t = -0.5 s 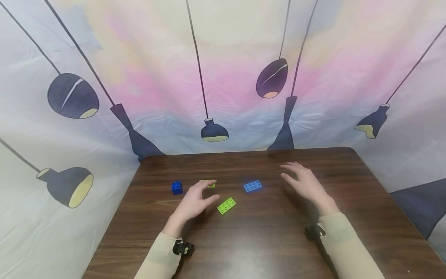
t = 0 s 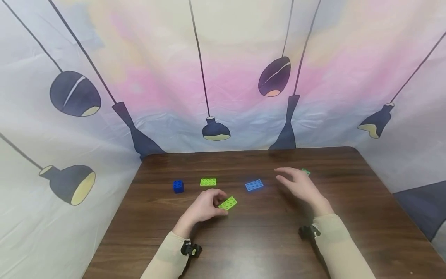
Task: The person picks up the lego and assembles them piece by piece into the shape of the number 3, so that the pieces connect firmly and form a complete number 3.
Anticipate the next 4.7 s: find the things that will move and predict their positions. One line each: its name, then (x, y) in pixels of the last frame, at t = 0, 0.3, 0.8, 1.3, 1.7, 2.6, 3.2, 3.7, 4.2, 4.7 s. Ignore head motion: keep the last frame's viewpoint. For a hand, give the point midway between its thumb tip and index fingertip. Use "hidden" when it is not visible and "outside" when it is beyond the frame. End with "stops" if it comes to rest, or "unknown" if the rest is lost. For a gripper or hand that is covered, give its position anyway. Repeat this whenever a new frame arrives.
lime green flat lego plate: (228, 204) (228, 204) (230, 205) (234, 205) (240, 206) stops
right hand: (271, 173) (270, 174) (272, 173) (277, 171) (289, 167) (301, 168) (301, 173) (300, 175) stops

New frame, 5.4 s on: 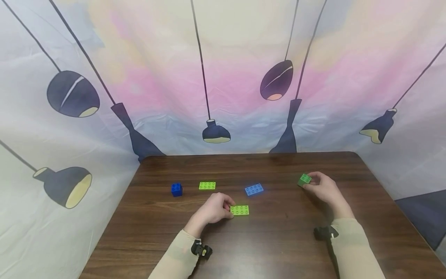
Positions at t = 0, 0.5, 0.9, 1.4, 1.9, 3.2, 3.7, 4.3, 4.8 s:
green square lego brick: (305, 181) (298, 182) (285, 183) (267, 194) (258, 203) (245, 206) stops
right hand: (301, 182) (295, 182) (280, 184) (263, 194) (254, 204) (241, 208) stops

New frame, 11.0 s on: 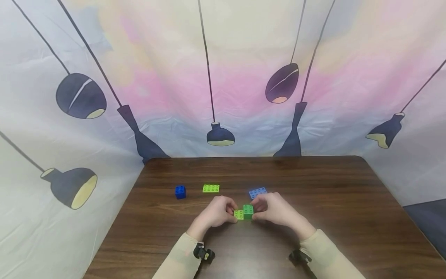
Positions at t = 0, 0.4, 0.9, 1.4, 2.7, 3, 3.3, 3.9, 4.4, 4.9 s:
right hand: (246, 213) (247, 211) (257, 197) (258, 187) (258, 192) stops

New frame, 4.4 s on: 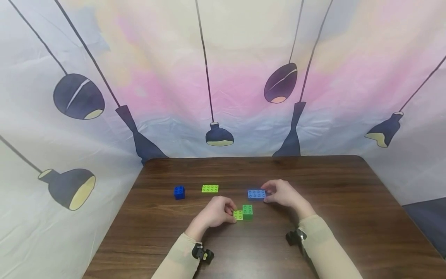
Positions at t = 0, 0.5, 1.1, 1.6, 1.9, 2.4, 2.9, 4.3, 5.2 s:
light blue rectangular lego brick: (256, 195) (257, 194) (256, 194) (256, 194) (257, 194) (256, 194) (255, 192) (243, 204) (242, 206)
right hand: (258, 195) (258, 195) (258, 196) (258, 196) (258, 196) (258, 196) (255, 193) (245, 207) (245, 208)

